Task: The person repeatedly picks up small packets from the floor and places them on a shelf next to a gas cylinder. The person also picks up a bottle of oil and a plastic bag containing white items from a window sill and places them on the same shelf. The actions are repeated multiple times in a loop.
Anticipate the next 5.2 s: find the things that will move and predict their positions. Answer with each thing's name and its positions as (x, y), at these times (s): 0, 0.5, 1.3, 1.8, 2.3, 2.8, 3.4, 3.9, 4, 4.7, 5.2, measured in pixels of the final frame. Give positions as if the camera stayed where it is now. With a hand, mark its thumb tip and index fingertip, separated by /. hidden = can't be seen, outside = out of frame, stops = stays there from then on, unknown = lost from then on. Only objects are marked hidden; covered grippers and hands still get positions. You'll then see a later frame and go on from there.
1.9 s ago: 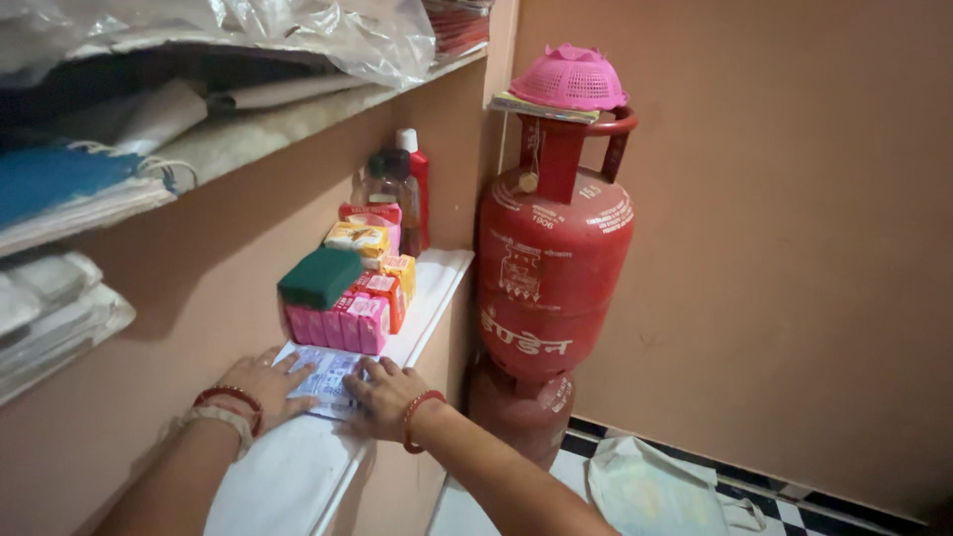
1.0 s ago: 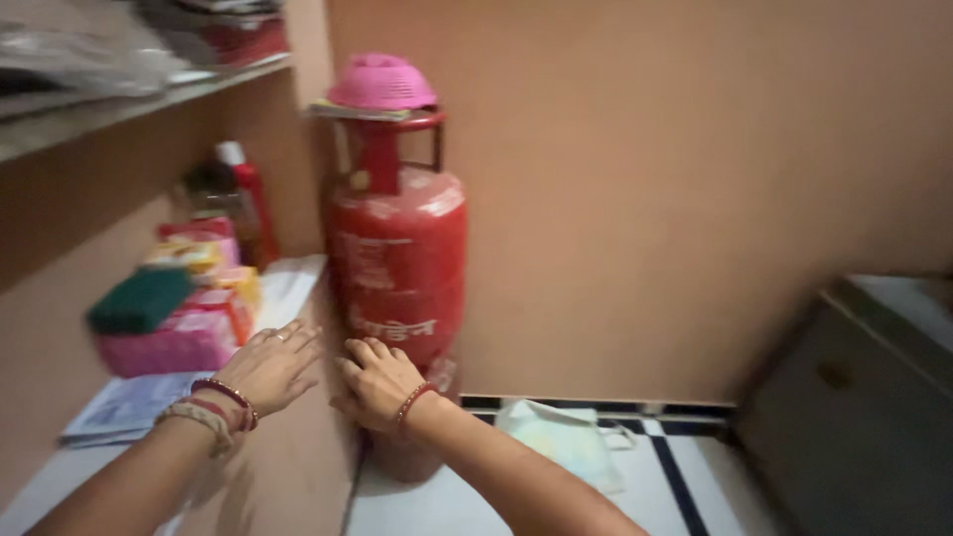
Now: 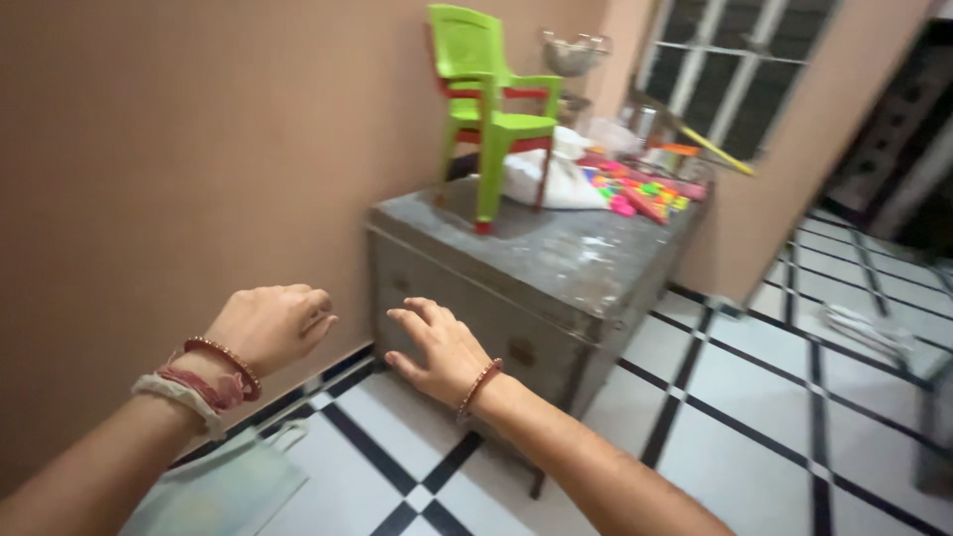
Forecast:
left hand: (330, 319)/(319, 317) (532, 264)/(519, 258) (720, 235)/(713, 227) (796, 232)/(788, 227) (829, 208)/(832, 202) (910, 191)/(922, 180) (925, 180)/(916, 179) (927, 165)/(921, 164) (927, 165)/(926, 164) (921, 168)/(917, 166) (896, 163)/(891, 161)
right hand: (393, 360)/(394, 314) (570, 297)/(570, 263) (752, 241)/(757, 222) (836, 243)/(839, 230) (885, 216)/(888, 210) (934, 205)/(938, 199) outside outside outside (942, 164)/(940, 160) (921, 155)/(918, 153)

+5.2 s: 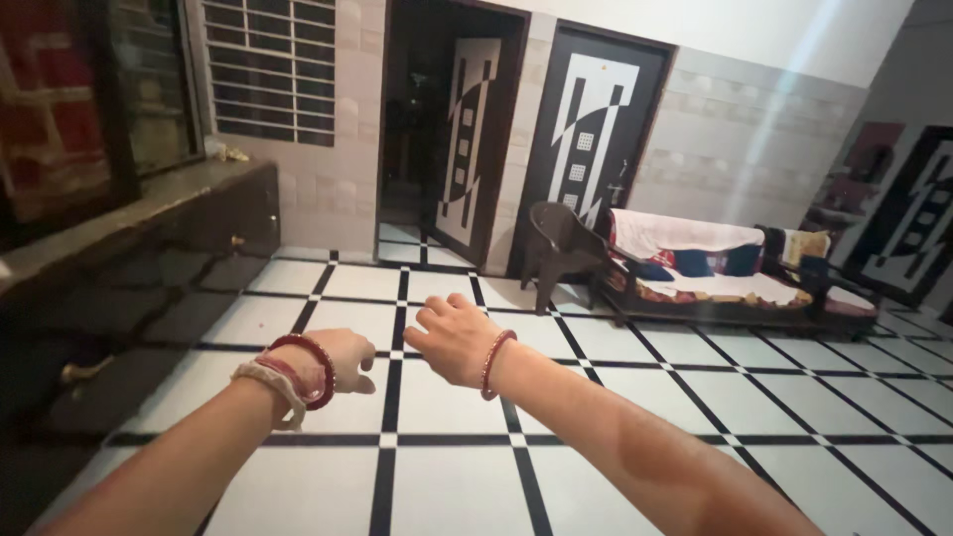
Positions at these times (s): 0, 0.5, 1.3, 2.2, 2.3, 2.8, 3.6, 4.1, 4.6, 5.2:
left hand: (368, 391)/(361, 368) (327, 291)/(323, 293) (268, 220)/(265, 219) (238, 194)/(239, 188) (243, 194)/(243, 189) (271, 194)/(265, 192) (291, 246)/(294, 248) (300, 318)/(312, 309) (297, 350)/(307, 341) (294, 367)/(295, 361)
right hand: (431, 349)/(421, 337) (363, 280)/(357, 275) (295, 216)/(292, 214) (260, 199)/(257, 197) (265, 197)/(262, 195) (286, 206)/(284, 196) (287, 264)/(298, 259) (295, 327)/(307, 326) (304, 355)/(303, 344) (302, 371)/(303, 363)

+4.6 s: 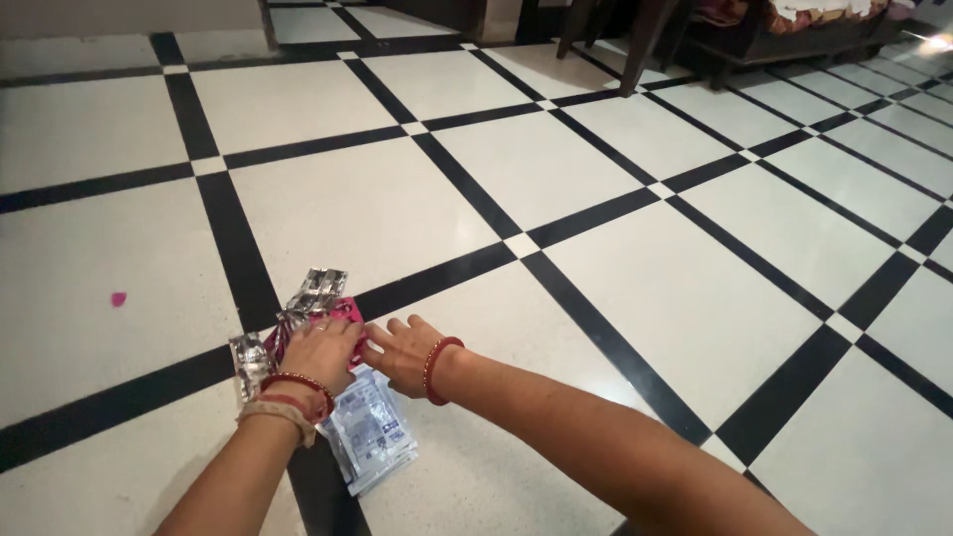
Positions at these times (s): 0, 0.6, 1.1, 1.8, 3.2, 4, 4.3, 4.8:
white and blue printed packet: (371, 430) (371, 430) (366, 434) (373, 441) (401, 234) outside outside hidden
left hand: (348, 373)/(358, 332) (345, 405)/(331, 385) (355, 400)/(327, 377) (357, 435)/(346, 429) (383, 190)/(381, 209) outside outside unknown
right hand: (395, 384)/(365, 351) (395, 415)/(378, 391) (393, 438)/(375, 417) (397, 474)/(377, 447) (415, 169)/(419, 206) outside outside unknown

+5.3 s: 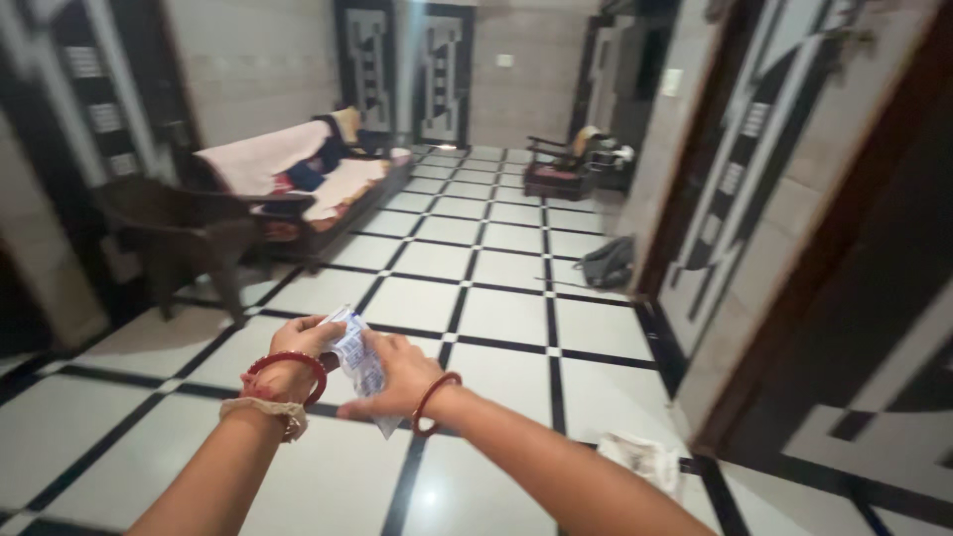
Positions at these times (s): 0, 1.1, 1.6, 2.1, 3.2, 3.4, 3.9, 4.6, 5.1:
white and blue printed packet: (362, 366) (775, 275) (885, 252) outside outside outside outside outside outside
left hand: (340, 325)/(330, 323) (750, 278)/(744, 274) (850, 244)/(867, 227) outside outside outside outside outside outside
right hand: (346, 419)/(368, 332) (800, 279)/(793, 278) (920, 269)/(923, 249) outside outside outside outside outside unknown

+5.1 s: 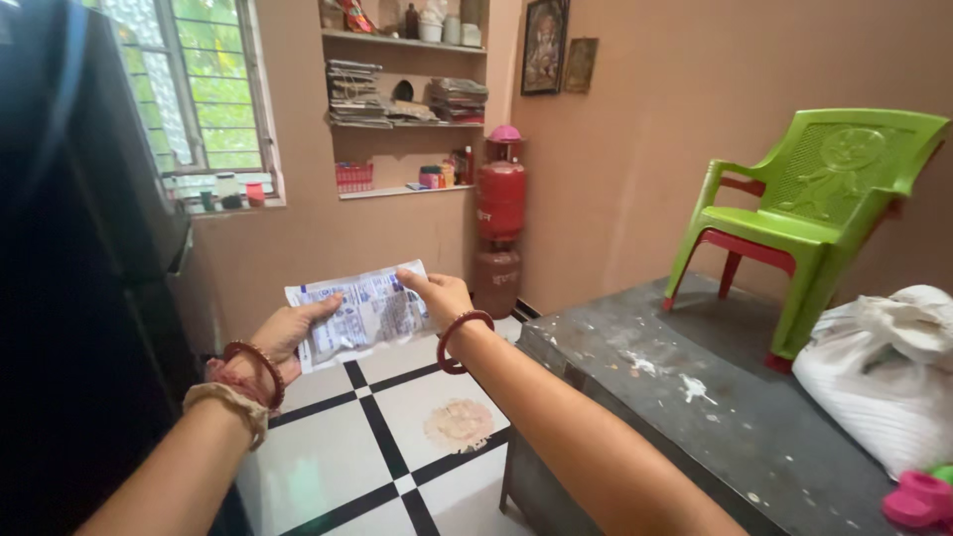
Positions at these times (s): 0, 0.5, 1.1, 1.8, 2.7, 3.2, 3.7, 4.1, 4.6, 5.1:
white and blue printed packet: (360, 314) (376, 244) (380, 213) (370, 176) (390, 165) (397, 153) (413, 158) (418, 168) (421, 179) (423, 181)
left hand: (336, 299)/(348, 294) (359, 246)/(366, 243) (364, 206)/(354, 229) (365, 182)/(368, 189) (383, 174)/(388, 176) (395, 154)/(398, 161) (405, 167)/(409, 163) (414, 176)/(416, 178) (416, 187)/(419, 189) (424, 199)/(426, 194)
right hand: (401, 275)/(403, 285) (398, 230)/(399, 236) (398, 202)/(398, 208) (388, 181)/(390, 185) (410, 173)/(406, 170) (416, 158)/(417, 159) (435, 169)/(436, 166) (436, 182)/(434, 181) (432, 191)/(432, 192) (429, 194)/(434, 193)

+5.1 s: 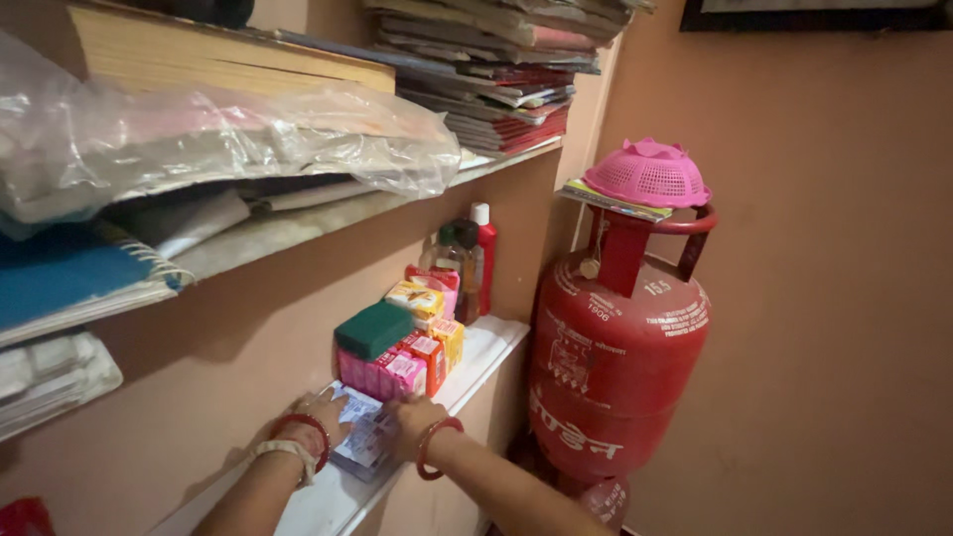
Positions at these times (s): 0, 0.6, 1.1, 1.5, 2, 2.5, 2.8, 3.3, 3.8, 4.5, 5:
left hand: (349, 427)/(346, 395) (356, 428)/(340, 401) (356, 425)/(342, 397) (372, 407)/(366, 409) (476, 506)/(471, 495) outside outside unknown
right hand: (383, 441)/(391, 415) (373, 461)/(370, 425) (367, 471)/(370, 421) (388, 469)/(394, 413) outside/(505, 526) outside outside unknown

